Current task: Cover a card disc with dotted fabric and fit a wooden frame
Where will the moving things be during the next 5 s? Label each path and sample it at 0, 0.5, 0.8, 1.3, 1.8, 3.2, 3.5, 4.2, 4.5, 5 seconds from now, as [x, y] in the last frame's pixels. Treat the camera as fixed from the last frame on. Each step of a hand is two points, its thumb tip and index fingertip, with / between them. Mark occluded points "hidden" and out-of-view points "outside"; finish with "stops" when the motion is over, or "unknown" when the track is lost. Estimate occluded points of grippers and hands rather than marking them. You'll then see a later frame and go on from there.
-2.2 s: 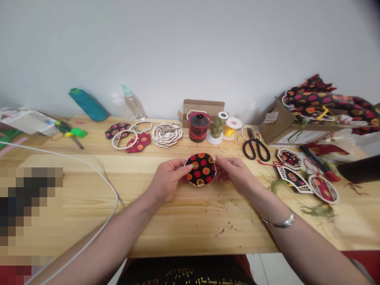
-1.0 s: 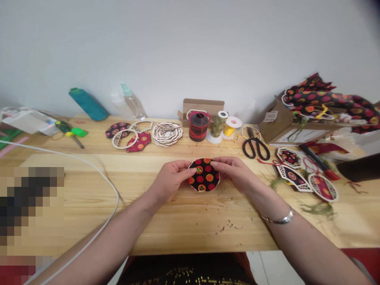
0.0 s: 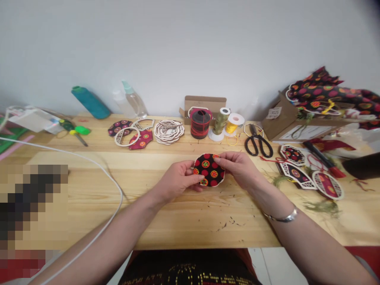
black dotted fabric disc: [208, 170] [208, 173] [207, 172] [205, 171] [214, 194] [206, 172] [207, 171] [203, 176] stops
left hand: [208, 177]/[209, 167] [205, 169]/[206, 164] [203, 167]/[202, 164] [202, 167]/[202, 162] [211, 186]/[215, 181] [201, 164]/[201, 163] [198, 159]/[198, 164] [192, 163]/[191, 164] [196, 169]/[196, 151] [199, 181]/[201, 153]
right hand: [213, 159]/[215, 164] [211, 162]/[213, 166] [216, 152]/[215, 166] [225, 145]/[222, 155] [211, 171]/[215, 175] [217, 160]/[217, 166] [217, 160]/[220, 166] [218, 157]/[222, 168] [214, 169]/[209, 163] [210, 180]/[202, 163]

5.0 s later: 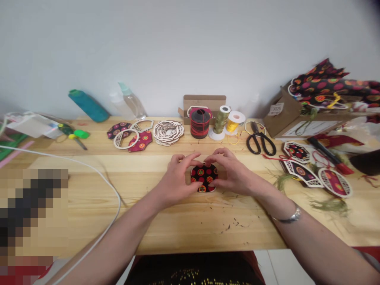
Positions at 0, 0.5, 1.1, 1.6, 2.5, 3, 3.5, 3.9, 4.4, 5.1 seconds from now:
left hand: [200, 182]/[201, 154] [201, 186]/[201, 156] [195, 175]/[199, 152] [195, 170]/[197, 149] [193, 177]/[198, 160] [191, 181]/[198, 165] [190, 181]/[199, 166] [193, 180]/[199, 160] [194, 183]/[200, 159] [191, 178]/[194, 155]
right hand: [211, 181]/[203, 164] [211, 184]/[203, 166] [215, 171]/[207, 161] [216, 164]/[212, 154] [219, 177]/[214, 171] [217, 181]/[210, 174] [217, 182]/[209, 174] [217, 176]/[210, 163] [216, 178]/[208, 162] [216, 179]/[212, 157]

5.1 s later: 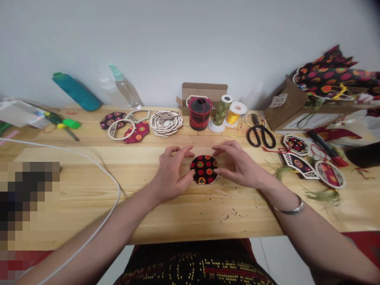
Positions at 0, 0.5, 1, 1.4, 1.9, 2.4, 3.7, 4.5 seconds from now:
left hand: [190, 170]/[193, 147] [184, 168]/[190, 148] [193, 172]/[199, 152] [195, 175]/[200, 153] [194, 174]/[199, 149] [193, 177]/[201, 151] [199, 179]/[201, 150] [195, 179]/[198, 149]
right hand: [216, 171]/[211, 149] [227, 165]/[213, 149] [219, 168]/[209, 156] [214, 177]/[206, 159] [216, 170]/[209, 152] [215, 174]/[205, 156] [213, 179]/[206, 157] [217, 175]/[208, 154]

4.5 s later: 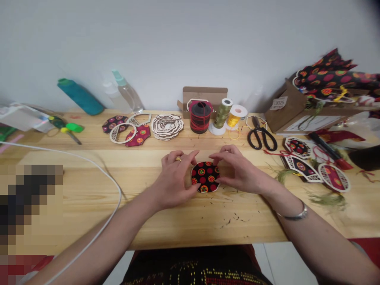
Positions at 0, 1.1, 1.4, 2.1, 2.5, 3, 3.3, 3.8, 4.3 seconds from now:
left hand: [196, 183]/[199, 153] [202, 187]/[204, 157] [192, 178]/[199, 153] [194, 180]/[203, 155] [193, 173]/[198, 160] [189, 168]/[187, 181] [188, 169]/[187, 179] [185, 158]/[188, 156] [186, 158]/[179, 170]
right hand: [218, 179]/[209, 157] [212, 189]/[201, 163] [218, 178]/[208, 160] [217, 180]/[206, 160] [217, 173]/[216, 172] [220, 161]/[225, 172] [223, 157]/[233, 171] [242, 138]/[239, 141] [258, 128]/[256, 144]

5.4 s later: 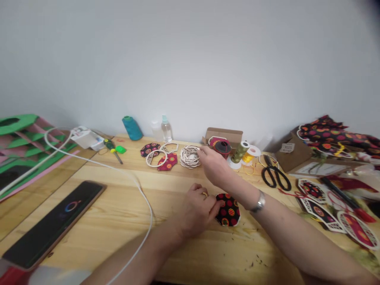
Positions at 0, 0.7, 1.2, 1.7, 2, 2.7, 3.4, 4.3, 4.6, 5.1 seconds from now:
thin scalloped wooden frame: [191, 155] [213, 149] [234, 178] [250, 179] [254, 203] [250, 203] stops
stack of wooden frames: [191, 157] [191, 157] [191, 157] [191, 157] [191, 157] [191, 157] [191, 151] [192, 152] [192, 152] [195, 167]
left hand: [221, 200]/[214, 207] [208, 184]/[213, 184] [209, 182]/[209, 179] [207, 180]/[208, 179] [208, 180]/[209, 181] [214, 191]/[211, 203] [215, 195]/[211, 205] [215, 195]/[211, 204] [215, 196]/[211, 204] [183, 165]/[203, 167]
right hand: [205, 160]/[198, 159] [220, 149]/[217, 151] [245, 176]/[247, 180] [260, 175]/[263, 179] [257, 190]/[259, 196] [212, 171]/[210, 174] [194, 160]/[193, 158] [195, 162]/[192, 158] [195, 161]/[191, 158] [202, 182]/[198, 184]

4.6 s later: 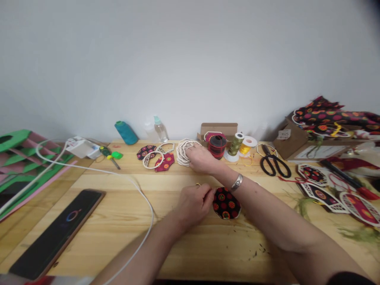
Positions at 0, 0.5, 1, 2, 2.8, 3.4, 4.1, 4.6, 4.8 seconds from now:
stack of wooden frames: [188, 150] [190, 164] [185, 144] [188, 145] stops
left hand: [213, 191]/[210, 199] [178, 163]/[198, 164] [189, 167]/[201, 168] [199, 172]/[193, 166] [204, 178]/[202, 170] [203, 179]/[204, 172] stops
right hand: [191, 159]/[188, 156] [198, 178]/[194, 181] [192, 153]/[188, 156] [256, 168]/[252, 172] [268, 170]/[264, 172] [265, 153]/[264, 155] [249, 139]/[247, 135] [234, 135]/[235, 132] [236, 135]/[233, 130]

